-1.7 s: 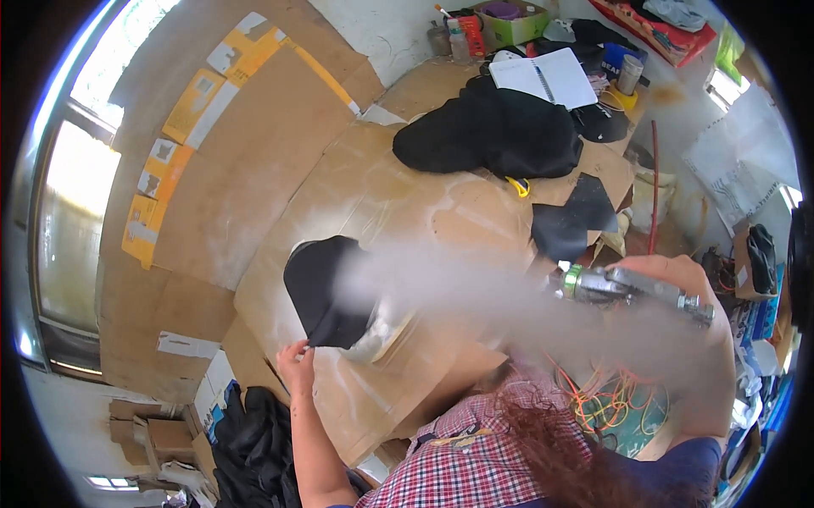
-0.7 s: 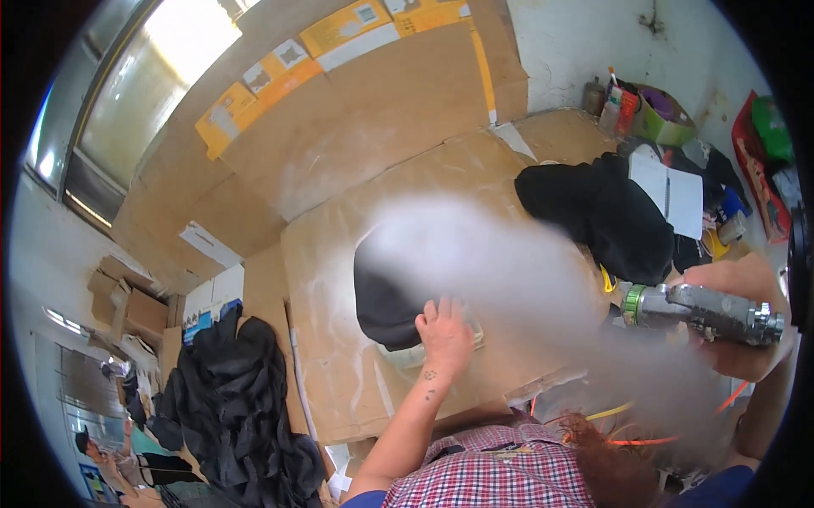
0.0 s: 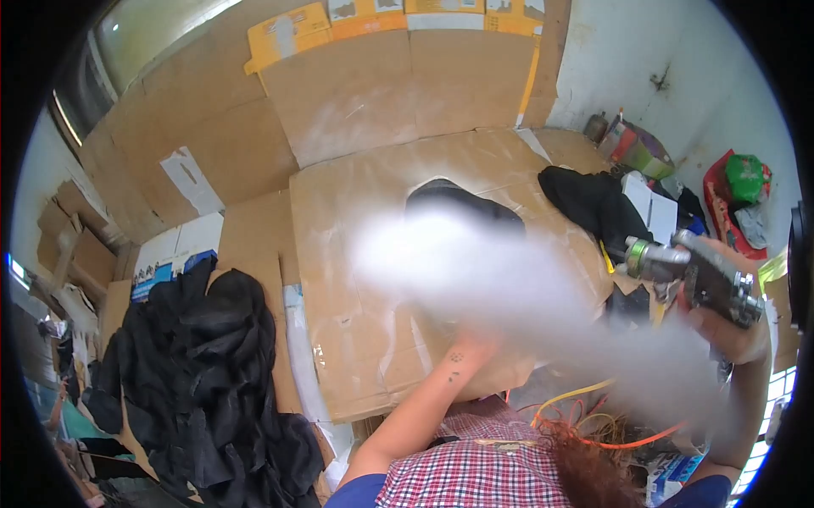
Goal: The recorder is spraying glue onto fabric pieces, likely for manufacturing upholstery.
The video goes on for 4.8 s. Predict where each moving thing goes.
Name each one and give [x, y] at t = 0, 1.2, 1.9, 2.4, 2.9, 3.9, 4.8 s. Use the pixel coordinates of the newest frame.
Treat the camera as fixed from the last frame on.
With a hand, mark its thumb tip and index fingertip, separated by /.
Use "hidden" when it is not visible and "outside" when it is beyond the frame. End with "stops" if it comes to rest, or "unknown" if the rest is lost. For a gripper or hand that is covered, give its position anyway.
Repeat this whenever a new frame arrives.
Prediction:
metal glue spray gun: [697, 272] [618, 495] [747, 325] [749, 304] [752, 335] [676, 230] [495, 343]
black fabric piece: [464, 216] [426, 294] [484, 239] [472, 237] [464, 236] [469, 233] [167, 456]
left hand: [505, 316]/[502, 286] [398, 341]/[398, 335] [453, 285]/[450, 288] [459, 293]/[455, 298] [451, 314]/[446, 309] [458, 276]/[456, 280] [130, 483]/[131, 477]
right hand: [693, 330]/[683, 247] outside/[618, 478] [737, 354]/[733, 298] [743, 337]/[738, 289] [746, 371]/[750, 315] [674, 255]/[661, 215] [497, 359]/[480, 342]

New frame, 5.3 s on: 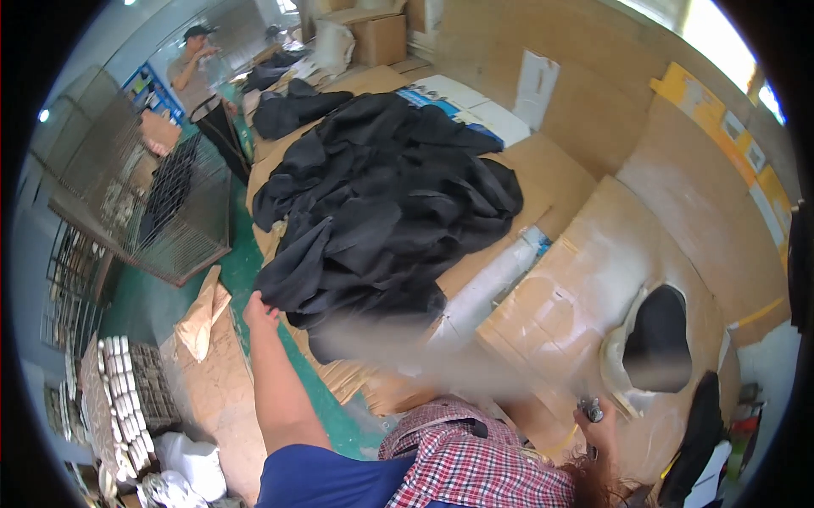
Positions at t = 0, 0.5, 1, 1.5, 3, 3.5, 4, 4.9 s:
metal glue spray gun: [591, 413] outside outside outside hidden hidden [712, 437] outside
left hand: [244, 295]/[247, 300] [607, 334]/[618, 323] [627, 320]/[636, 318] [626, 326]/[637, 323] [650, 392]/[667, 373] [632, 405]/[652, 385] [572, 384]/[578, 377] [557, 345]/[560, 340]
right hand: [578, 414]/[583, 389] outside/[662, 498] outside outside unknown

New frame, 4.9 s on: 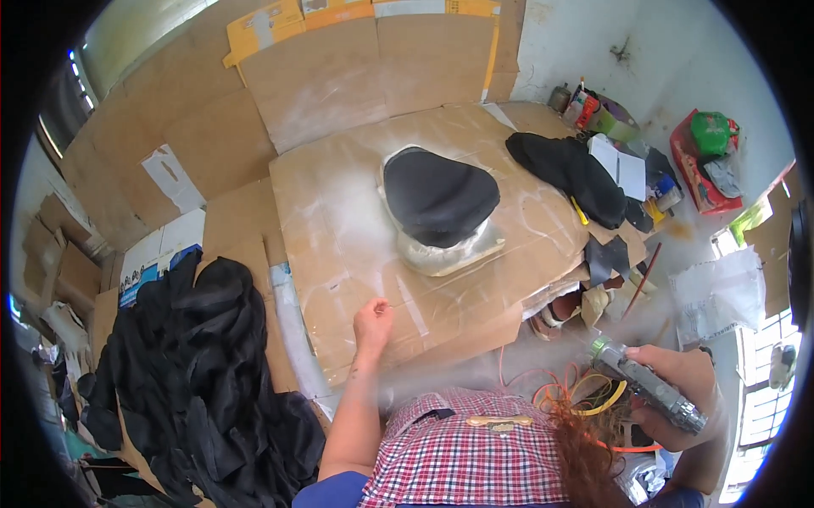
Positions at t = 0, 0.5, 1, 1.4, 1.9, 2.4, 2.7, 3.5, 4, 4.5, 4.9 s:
metal glue spray gun: [646, 384] [719, 234] [690, 191] [697, 189] [712, 223] [706, 204] [715, 210] [580, 219] [541, 233] [489, 251] [612, 275]
black fabric piece: [439, 196] [443, 193] [438, 197] [437, 197] [435, 199] [430, 200] [435, 193] [406, 241] [153, 282] [192, 375] hidden
left hand: [386, 309]/[384, 302] [424, 245]/[420, 249] [436, 252]/[435, 258] [446, 250]/[444, 257] [437, 273]/[432, 271] [444, 250]/[439, 253] [445, 242]/[443, 248] [328, 246]/[337, 237] [118, 338]/[123, 328] [165, 424]/[165, 432] [342, 262]/[338, 246]
right hand: [640, 409]/[638, 353] [714, 265]/[699, 218] [697, 221]/[678, 171] [703, 217]/[679, 174] [716, 267]/[705, 208] [713, 246]/[699, 194] [709, 241]/[690, 188] [585, 233]/[567, 209] [510, 268]/[494, 243] [495, 279]/[475, 244] [616, 300]/[606, 266]

